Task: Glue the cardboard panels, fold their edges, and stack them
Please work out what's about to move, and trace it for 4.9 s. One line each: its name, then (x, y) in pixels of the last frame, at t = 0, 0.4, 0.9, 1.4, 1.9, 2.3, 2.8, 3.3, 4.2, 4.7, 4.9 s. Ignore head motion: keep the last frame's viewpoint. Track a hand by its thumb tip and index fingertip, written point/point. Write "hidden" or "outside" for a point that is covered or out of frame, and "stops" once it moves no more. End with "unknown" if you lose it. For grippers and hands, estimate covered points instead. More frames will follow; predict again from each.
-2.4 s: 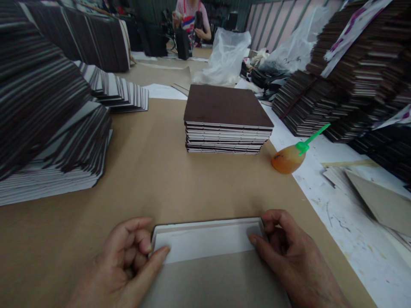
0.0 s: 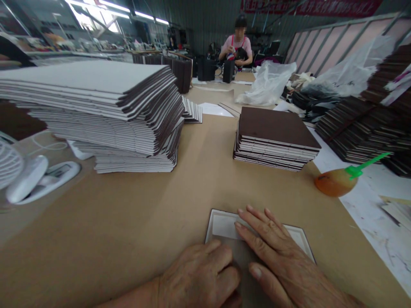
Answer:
left hand: (236, 290)/(230, 283) (236, 292)/(228, 282) (237, 292)/(227, 280) (237, 291)/(226, 283) (237, 293)/(227, 285) (234, 294)/(228, 284) (230, 290)/(232, 288) (235, 286)/(239, 257) (231, 283)/(240, 261) (229, 283)/(240, 263) (229, 279)/(237, 247)
right hand: (252, 262)/(236, 227) (232, 240)/(216, 218) (231, 240)/(215, 220) (231, 240)/(215, 219) (231, 239)/(216, 218) (230, 240)/(215, 218) (307, 255)/(286, 232) (311, 268)/(297, 241) (304, 269)/(295, 239) stops

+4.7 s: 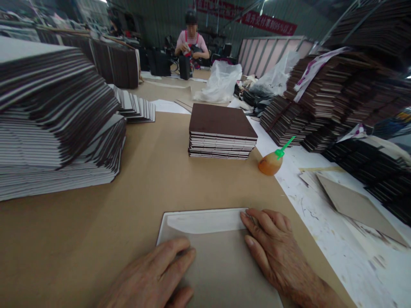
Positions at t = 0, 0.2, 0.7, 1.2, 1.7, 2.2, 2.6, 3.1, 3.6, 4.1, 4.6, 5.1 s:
white panel with beige backing: (213, 264) (213, 264) (213, 264) (213, 264) (213, 264) (213, 264) (213, 264) (213, 264) (213, 264) (213, 264) (221, 237) (231, 203)
white paper strip: (207, 222) (207, 223) (208, 223) (208, 223) (208, 223) (208, 223) (208, 223) (208, 223) (208, 223) (208, 223) (216, 191) (227, 145)
left hand: (182, 282)/(192, 258) (183, 278)/(189, 243) (184, 277)/(182, 240) (181, 283)/(182, 262) (187, 279)/(178, 270) (186, 280)/(182, 266) (184, 279)/(180, 272) (184, 267)/(185, 239) (182, 265)/(183, 245) (176, 275)/(177, 239) unknown
right hand: (249, 238)/(242, 217) (249, 240)/(241, 217) (248, 241)/(242, 218) (182, 245)/(171, 227) (179, 241)/(166, 226) (178, 241)/(164, 226) (176, 244)/(163, 229) (217, 246)/(208, 218) (280, 241)/(270, 220) (264, 251)/(260, 223) unknown

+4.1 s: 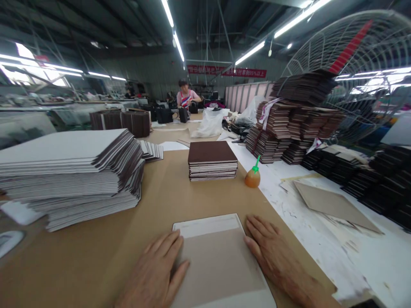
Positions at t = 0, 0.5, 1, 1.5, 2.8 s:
white panel with beige backing: (214, 258) (213, 229) (212, 200) (212, 146) (212, 151)
white paper strip: (207, 227) (206, 197) (205, 166) (210, 135) (210, 141)

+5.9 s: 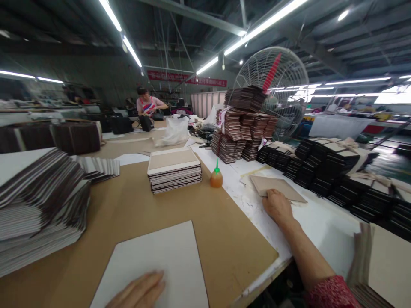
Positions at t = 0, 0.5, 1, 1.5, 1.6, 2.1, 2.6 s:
white panel with dark edges: hidden (171, 272) (190, 302) stops
beige cardboard sheet: (276, 188) (259, 196) (233, 208) (191, 227) (189, 226) (169, 255) (172, 256)

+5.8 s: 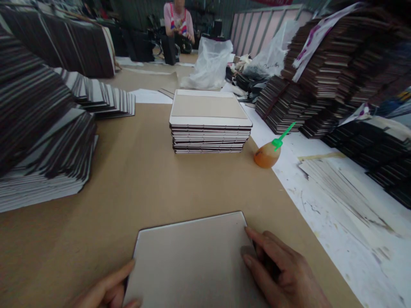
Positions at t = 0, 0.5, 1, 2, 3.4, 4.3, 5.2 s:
beige cardboard sheet: (194, 265) (195, 270) (195, 274) outside stops
glue bottle with green nozzle: (267, 155) (267, 155) (267, 155) (267, 155) (262, 183) (193, 232) (152, 219)
right hand: (250, 255)/(242, 233) (249, 255)/(243, 233) (247, 256)/(242, 233) (275, 278)/(249, 265) (269, 214)/(269, 173) (172, 272)/(171, 248) (138, 254)/(126, 251)

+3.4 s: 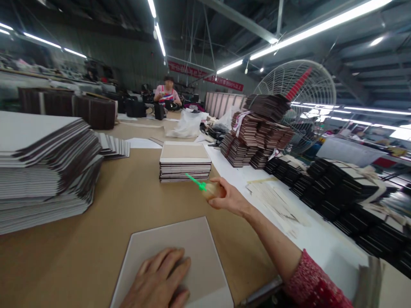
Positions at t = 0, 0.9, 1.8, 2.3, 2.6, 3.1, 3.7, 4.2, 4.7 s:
glue bottle with green nozzle: (214, 191) (171, 217) (151, 207) (159, 206) (158, 205) (149, 207) (163, 205) (188, 200) (213, 198)
right hand: (212, 201)/(214, 182) (163, 225)/(164, 213) (151, 210)/(146, 209) (161, 207)/(157, 206) (160, 207)/(156, 205) (151, 209)/(146, 206) (164, 205)/(160, 204) (189, 203)/(185, 200) (212, 200)/(208, 197)

